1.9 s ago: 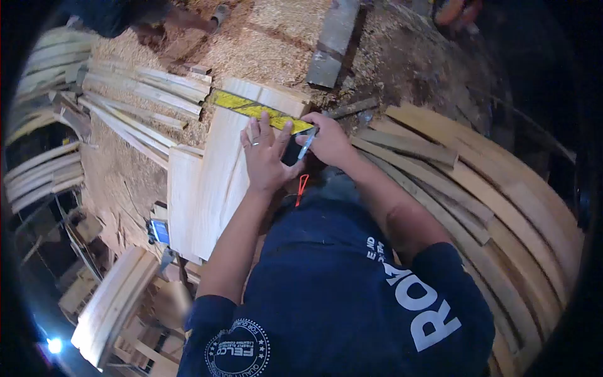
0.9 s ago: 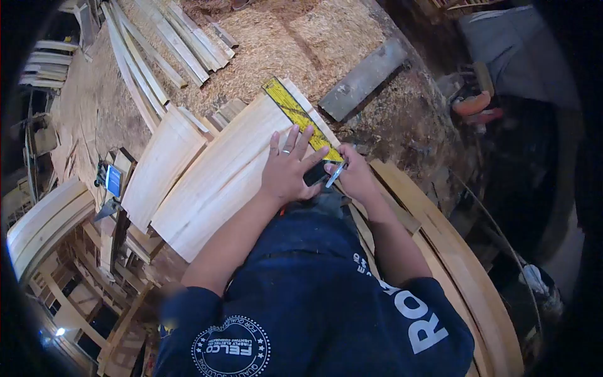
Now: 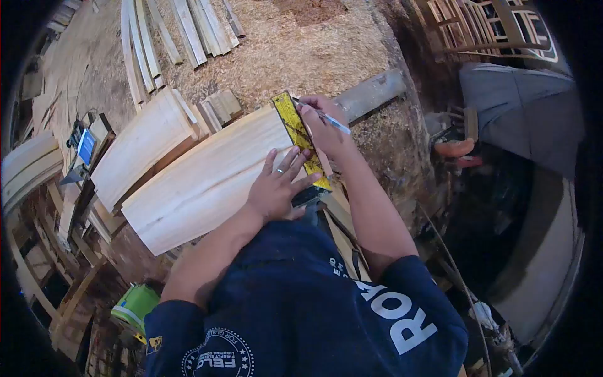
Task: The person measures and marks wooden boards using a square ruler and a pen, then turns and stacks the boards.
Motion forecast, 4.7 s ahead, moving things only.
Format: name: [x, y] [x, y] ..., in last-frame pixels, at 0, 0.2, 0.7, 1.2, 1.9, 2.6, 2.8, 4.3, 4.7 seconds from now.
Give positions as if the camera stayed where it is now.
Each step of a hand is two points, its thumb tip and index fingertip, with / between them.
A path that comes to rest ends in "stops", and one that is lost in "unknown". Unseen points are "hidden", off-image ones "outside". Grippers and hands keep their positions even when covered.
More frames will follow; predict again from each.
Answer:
yellow try square with black handle: [303, 146] [304, 146] [303, 145] [304, 147] [278, 165] [152, 235] stops
pen: [325, 117] [328, 121] [340, 178] [332, 117] [360, 193] [175, 259] stops
left hand: [301, 211]/[319, 176] [301, 210]/[319, 175] [301, 210]/[319, 176] [301, 212]/[318, 176] [269, 225]/[279, 200] [175, 252]/[175, 248] [172, 246]/[175, 245] stops
right hand: [306, 109]/[303, 104] [309, 114]/[307, 110] [332, 175]/[335, 174] [309, 113]/[307, 109] [339, 182]/[332, 175] [184, 265]/[166, 260] [184, 260]/[166, 257] stops

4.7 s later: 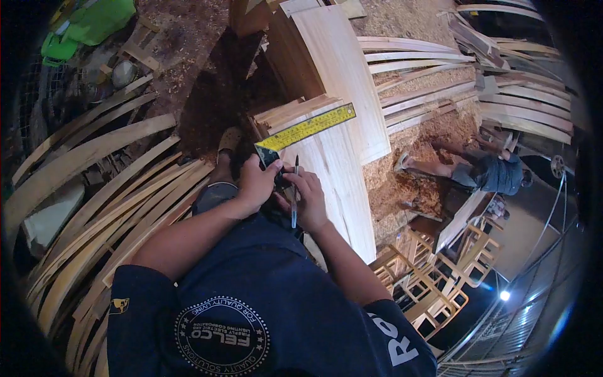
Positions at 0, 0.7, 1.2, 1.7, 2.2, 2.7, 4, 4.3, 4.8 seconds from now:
yellow try square with black handle: [298, 133] [292, 130] [299, 130] [302, 129] [310, 125] [363, 213] [348, 180] [370, 195] [431, 87]
pen: [295, 192] [304, 112] [353, 96] [362, 92] [289, 157] [355, 234] [323, 188] [341, 199] [320, 46]
wide pale wooden board with dark streak: [333, 179] [333, 179] [333, 179] [333, 179] [333, 179] [333, 179] [276, 90] [288, 61] outside
left hand: [279, 161]/[272, 161] [278, 156]/[269, 156] [280, 157]/[271, 158] [280, 157]/[272, 158] [281, 157]/[271, 153] [316, 167]/[320, 141] [248, 62]/[254, 67] [256, 5]/[273, 13] outside
right hand: [283, 194]/[288, 174] [289, 113]/[288, 116] [339, 98]/[342, 102] [353, 93]/[355, 97] [276, 139]/[275, 126] [358, 221]/[364, 222] [333, 190]/[339, 199] [358, 183]/[355, 191] [403, 40]/[418, 72]

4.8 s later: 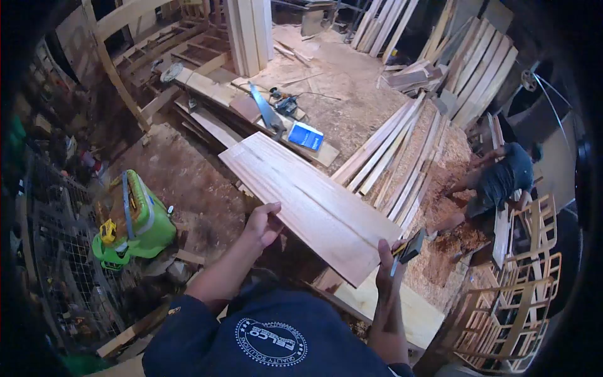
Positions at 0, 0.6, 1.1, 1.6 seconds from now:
yellow try square with black handle: [405, 251] [265, 138] [313, 190] [313, 192]
pen: [343, 247] [263, 151] [311, 201] [313, 200]
wide pale wooden board with dark streak: [309, 205] [246, 155] [248, 179] [252, 165]
left hand: [279, 202]/[287, 199] [243, 165]/[250, 171] [235, 180]/[243, 185] [251, 165]/[247, 165]
right hand: [382, 239]/[396, 244] [255, 143]/[264, 142] [303, 196]/[312, 197] [305, 196]/[315, 196]

